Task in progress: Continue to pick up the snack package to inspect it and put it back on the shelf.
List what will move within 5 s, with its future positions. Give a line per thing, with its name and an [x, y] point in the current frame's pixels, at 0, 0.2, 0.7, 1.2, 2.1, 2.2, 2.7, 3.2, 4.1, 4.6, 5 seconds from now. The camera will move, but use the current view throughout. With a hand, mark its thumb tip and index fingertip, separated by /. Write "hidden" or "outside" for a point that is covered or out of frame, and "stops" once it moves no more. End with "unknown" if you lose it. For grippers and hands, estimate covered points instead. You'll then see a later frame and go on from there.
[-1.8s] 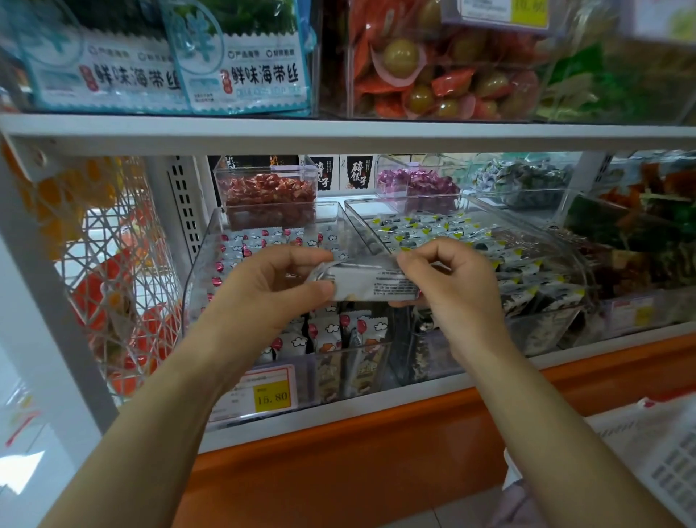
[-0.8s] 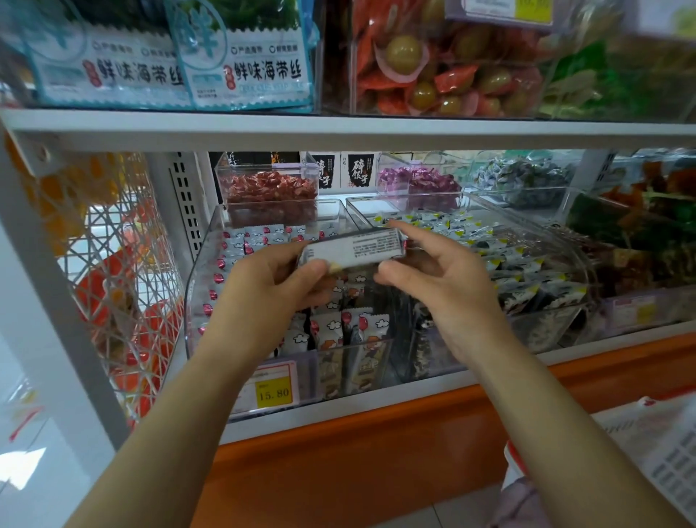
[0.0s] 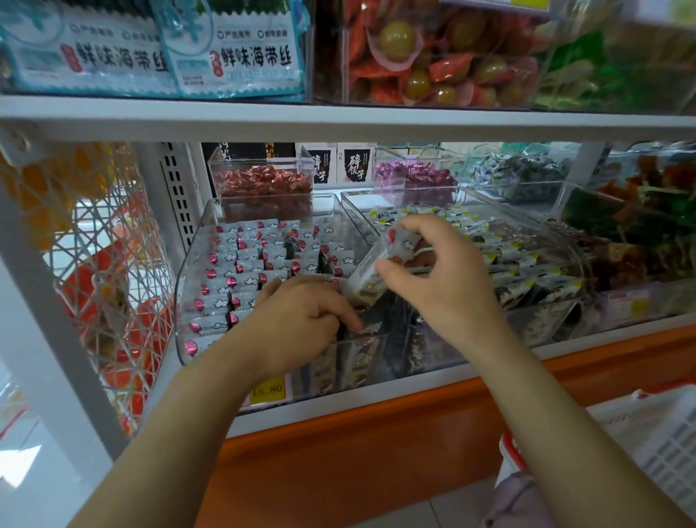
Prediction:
small cartoon-printed snack packet: [378, 268] [365, 297] hidden hidden hidden hidden hidden hidden hidden hidden hidden
small cartoon-printed snack packet: hidden hidden [350, 279] [360, 245] [342, 243] [347, 248] [353, 263] [359, 284] [353, 272] [392, 233] [373, 252]
left hand: [331, 313]/[371, 326] [326, 314]/[371, 330] [284, 285]/[328, 294] [292, 258]/[306, 233] [285, 256]/[289, 233] [286, 241]/[295, 235] [315, 257]/[310, 224] [330, 268]/[333, 279] [317, 258]/[326, 248] [327, 266]/[339, 269] [326, 292]/[357, 284]
right hand: [374, 257]/[383, 233] [348, 289]/[346, 265] [344, 260]/[339, 255] [392, 199]/[393, 208] [399, 257]/[399, 232] [403, 254]/[402, 232] [385, 251]/[379, 241] [386, 247]/[387, 266] [400, 248]/[383, 262] [418, 225]/[421, 213] [387, 232]/[392, 209]

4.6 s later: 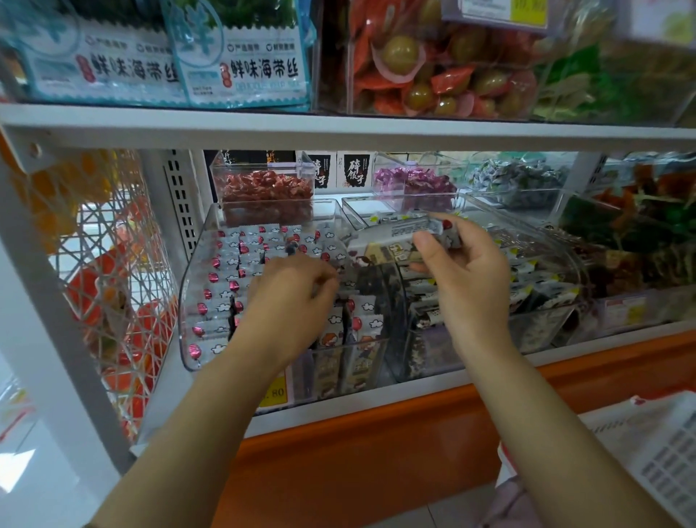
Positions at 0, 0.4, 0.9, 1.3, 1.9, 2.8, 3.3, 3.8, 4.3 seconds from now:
small cartoon-printed snack packet: [394, 240] [374, 258] [358, 289] hidden hidden hidden hidden hidden hidden
small cartoon-printed snack packet: hidden hidden hidden [342, 270] [358, 242] [348, 253] [351, 258] [371, 276] [354, 297]
left hand: [329, 272]/[340, 275] [327, 297]/[358, 290] [293, 297]/[343, 294] [280, 277]/[319, 277] [289, 254]/[298, 230] [302, 269]/[302, 245] [319, 257]/[319, 240] [342, 279]/[342, 252] [322, 276]/[321, 302]
right hand: [419, 232]/[422, 220] [389, 238]/[393, 216] [343, 288]/[347, 281] [339, 252]/[331, 252] [393, 198]/[401, 207] [394, 264]/[391, 244] [388, 262]/[387, 237] [397, 246]/[393, 264] [376, 263]/[372, 267]

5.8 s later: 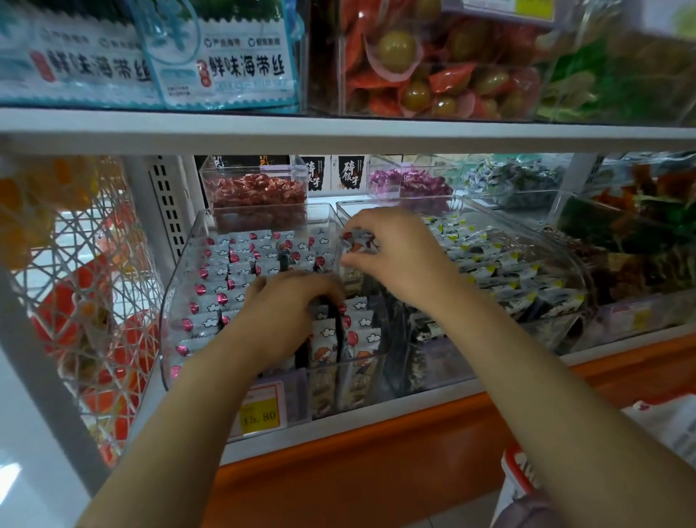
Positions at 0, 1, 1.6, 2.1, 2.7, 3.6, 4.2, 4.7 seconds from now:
small cartoon-printed snack packet: hidden [336, 270] [359, 243] [330, 261] [340, 258] [342, 276] [351, 302] [349, 300]
left hand: [287, 307]/[344, 295] [274, 284]/[311, 269] [288, 261]/[286, 231] [271, 256]/[286, 262] [287, 275]/[278, 260] [312, 288]/[309, 241] [331, 286]/[329, 294] [329, 287]/[333, 291]
right hand: [335, 249]/[338, 221] [331, 254]/[334, 257] [391, 209]/[392, 211] [388, 257]/[377, 253] [400, 262]/[396, 252] [374, 257]/[366, 252] [372, 263]/[371, 287] [373, 262]/[369, 279]

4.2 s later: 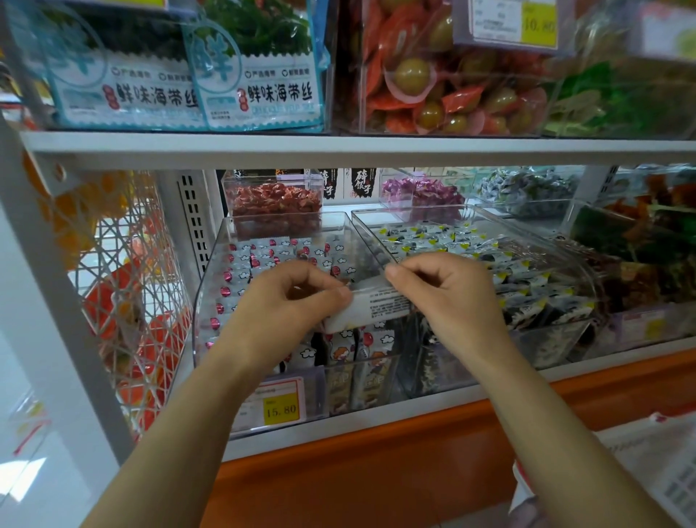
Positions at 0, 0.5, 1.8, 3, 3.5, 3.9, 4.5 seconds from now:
small cartoon-printed snack packet: [368, 304] [366, 302] [354, 259] hidden hidden hidden hidden
small cartoon-printed snack packet: hidden hidden hidden [342, 252] [373, 270] [364, 265] [365, 276]
left hand: [349, 289]/[347, 296] [348, 289]/[351, 294] [337, 294]/[332, 273] [306, 274]/[305, 253] [329, 259]/[338, 261] [318, 266]/[328, 265] [331, 270]/[334, 246]
right hand: [387, 268]/[386, 290] [388, 267]/[384, 283] [345, 257]/[351, 231] [359, 234]/[359, 234] [414, 254]/[413, 259] [415, 260]/[414, 259] [393, 260]/[395, 253]

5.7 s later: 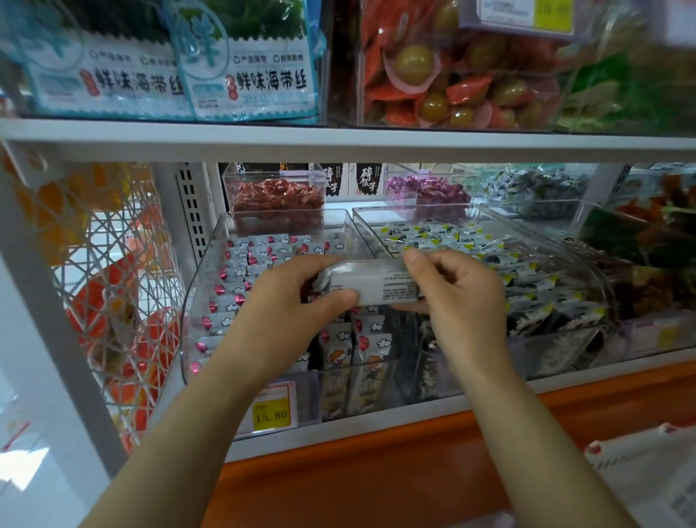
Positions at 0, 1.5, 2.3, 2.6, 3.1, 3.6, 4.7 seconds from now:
small cartoon-printed snack packet: hidden [336, 253] [363, 264] [358, 255] [366, 260] [371, 271] [373, 288]
left hand: [354, 286]/[355, 256] [335, 291]/[327, 267] [325, 260]/[315, 226] [302, 246]/[317, 260] [316, 261]/[317, 263] [334, 273]/[335, 242] [343, 273]/[342, 280]
right hand: [409, 249]/[401, 279] [343, 235]/[330, 238] [411, 233]/[408, 240] [408, 245]/[399, 250] [420, 242]/[409, 250] [400, 259]/[393, 248] [398, 253]/[393, 269]

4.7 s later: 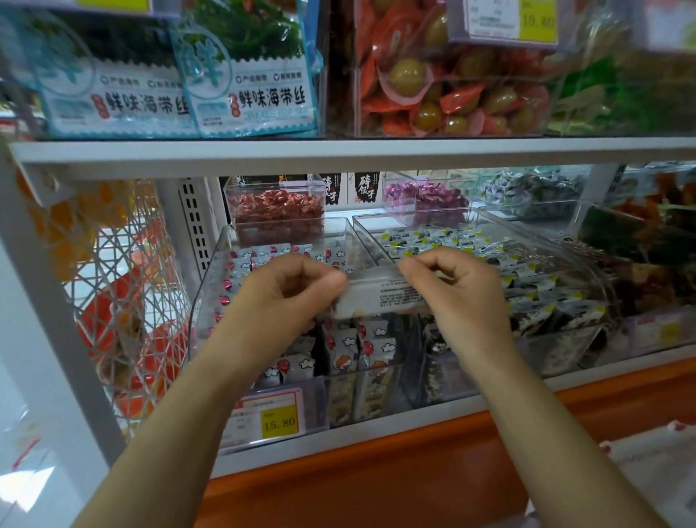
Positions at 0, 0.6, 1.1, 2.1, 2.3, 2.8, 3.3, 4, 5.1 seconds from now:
small cartoon-printed snack packet: [375, 293] [364, 270] [364, 231] hidden hidden hidden hidden hidden hidden
small cartoon-printed snack packet: hidden hidden hidden hidden [333, 256] [355, 252] [368, 279] stops
left hand: [345, 279]/[345, 287] [328, 267]/[348, 277] [347, 287]/[329, 263] [338, 292]/[322, 276] [325, 289]/[312, 274] [308, 270]/[293, 237] [316, 264]/[328, 288] [299, 251]/[299, 296] [308, 259]/[322, 261]
right hand: [399, 258]/[394, 274] [405, 248]/[393, 255] [367, 223]/[378, 208] [335, 250]/[332, 245] [339, 241]/[337, 239] [379, 213]/[384, 219] [415, 261]/[408, 265] [421, 252]/[429, 282] [421, 260]/[409, 267]

